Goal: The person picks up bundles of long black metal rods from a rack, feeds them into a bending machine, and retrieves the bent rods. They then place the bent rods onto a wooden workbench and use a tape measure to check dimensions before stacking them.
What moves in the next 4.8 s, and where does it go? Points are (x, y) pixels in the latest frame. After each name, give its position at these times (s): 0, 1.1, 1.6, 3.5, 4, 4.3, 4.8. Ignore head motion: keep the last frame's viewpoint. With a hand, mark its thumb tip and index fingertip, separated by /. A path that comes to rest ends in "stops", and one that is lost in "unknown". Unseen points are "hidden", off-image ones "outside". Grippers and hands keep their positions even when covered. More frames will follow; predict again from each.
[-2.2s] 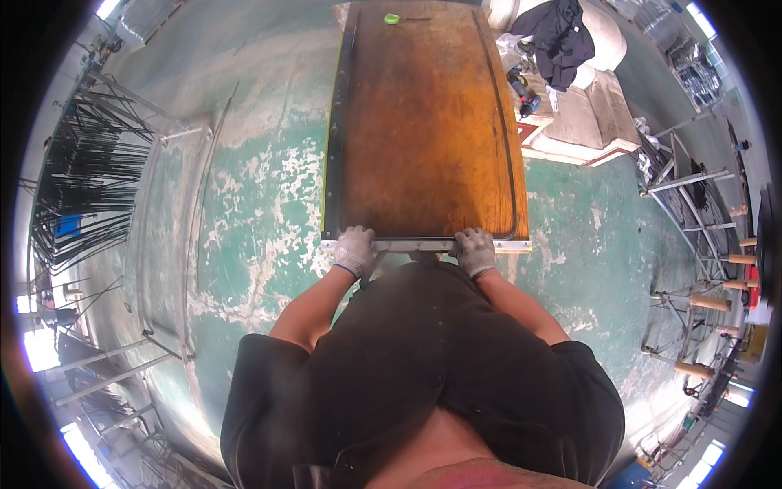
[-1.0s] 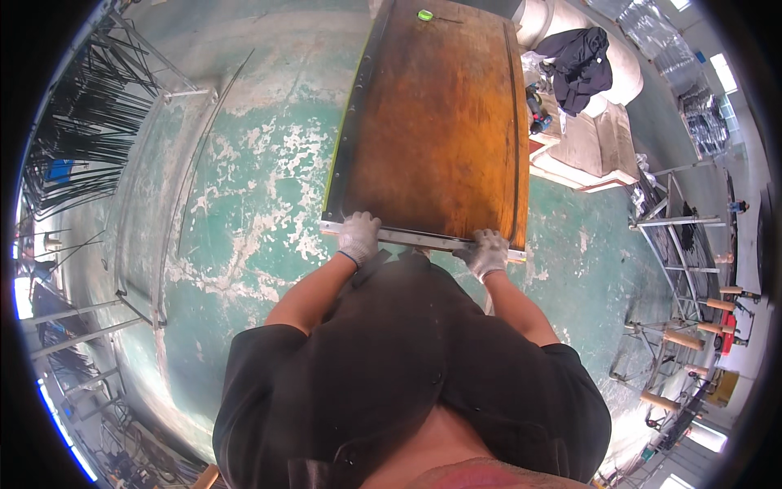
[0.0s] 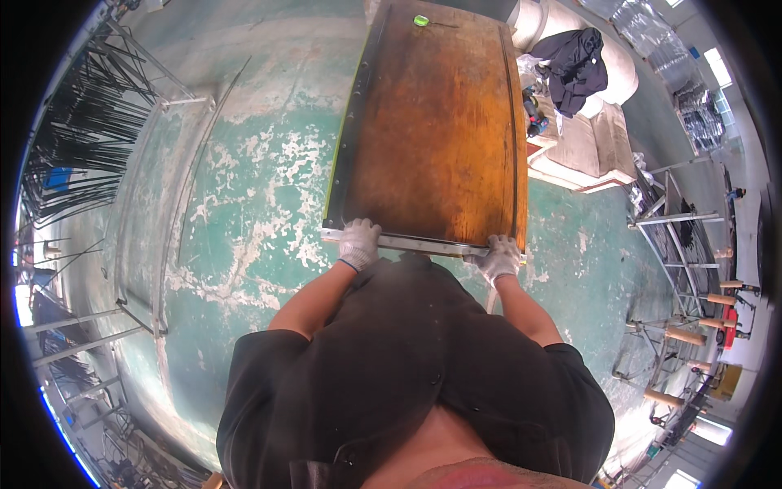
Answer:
right hand: (468, 259)/(491, 242) (512, 242)/(519, 237) stops

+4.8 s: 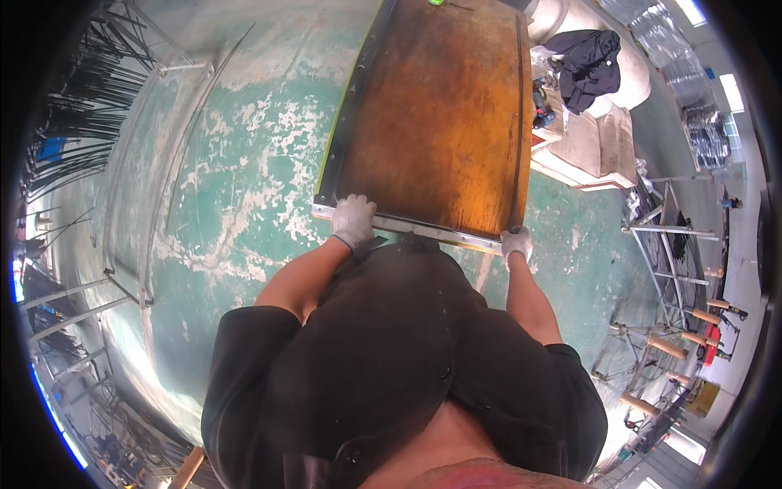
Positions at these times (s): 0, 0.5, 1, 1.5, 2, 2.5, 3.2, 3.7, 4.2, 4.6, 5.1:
green tape measure: (436, 1) (436, 1) (436, 1) (436, 1) (436, 1) (440, 23) (468, 178) (458, 186) (451, 184) (352, 190) (277, 198)
left hand: (366, 223)/(368, 213) (363, 225)/(364, 214) (376, 196)/(380, 183) (393, 145)/(389, 136) (387, 161)/(387, 143) (388, 159)/(390, 139) (447, 170)/(446, 157) (452, 206)/(452, 178) (438, 204)/(447, 163) (436, 203)/(429, 187) (292, 197)/(282, 202)
right hand: (505, 234)/(513, 230) (505, 234)/(513, 232) (506, 241)/(511, 237) (491, 181)/(498, 172) (434, 27)/(454, 18) (428, 33)/(438, 25) (460, 188)/(466, 179) (451, 195)/(460, 184) (457, 180)/(453, 178) (444, 192)/(444, 194) (519, 225)/(517, 230)

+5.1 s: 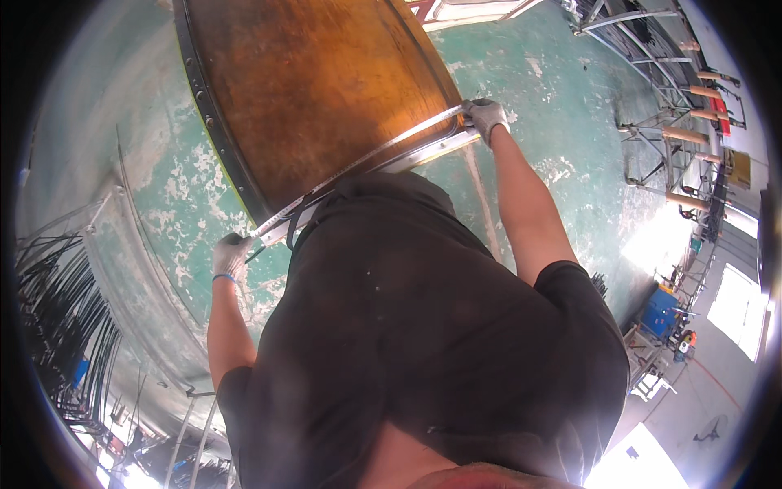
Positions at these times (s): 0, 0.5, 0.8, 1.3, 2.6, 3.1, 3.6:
green tape measure: (238, 248) (234, 237) (232, 240) (244, 230) (247, 224) (250, 224) (241, 212)
left hand: (249, 235)/(246, 244) (244, 231)/(240, 238) (245, 229)/(239, 237) (258, 219)/(254, 228) (268, 208)/(256, 221) (268, 209)/(257, 221) (255, 199)/(256, 210)
right hand: (463, 101)/(465, 106) (456, 107)/(461, 110) (459, 108)/(464, 108) (474, 105)/(474, 96) (482, 103)/(482, 96) (482, 102)/(486, 93) (395, 146)/(410, 121)

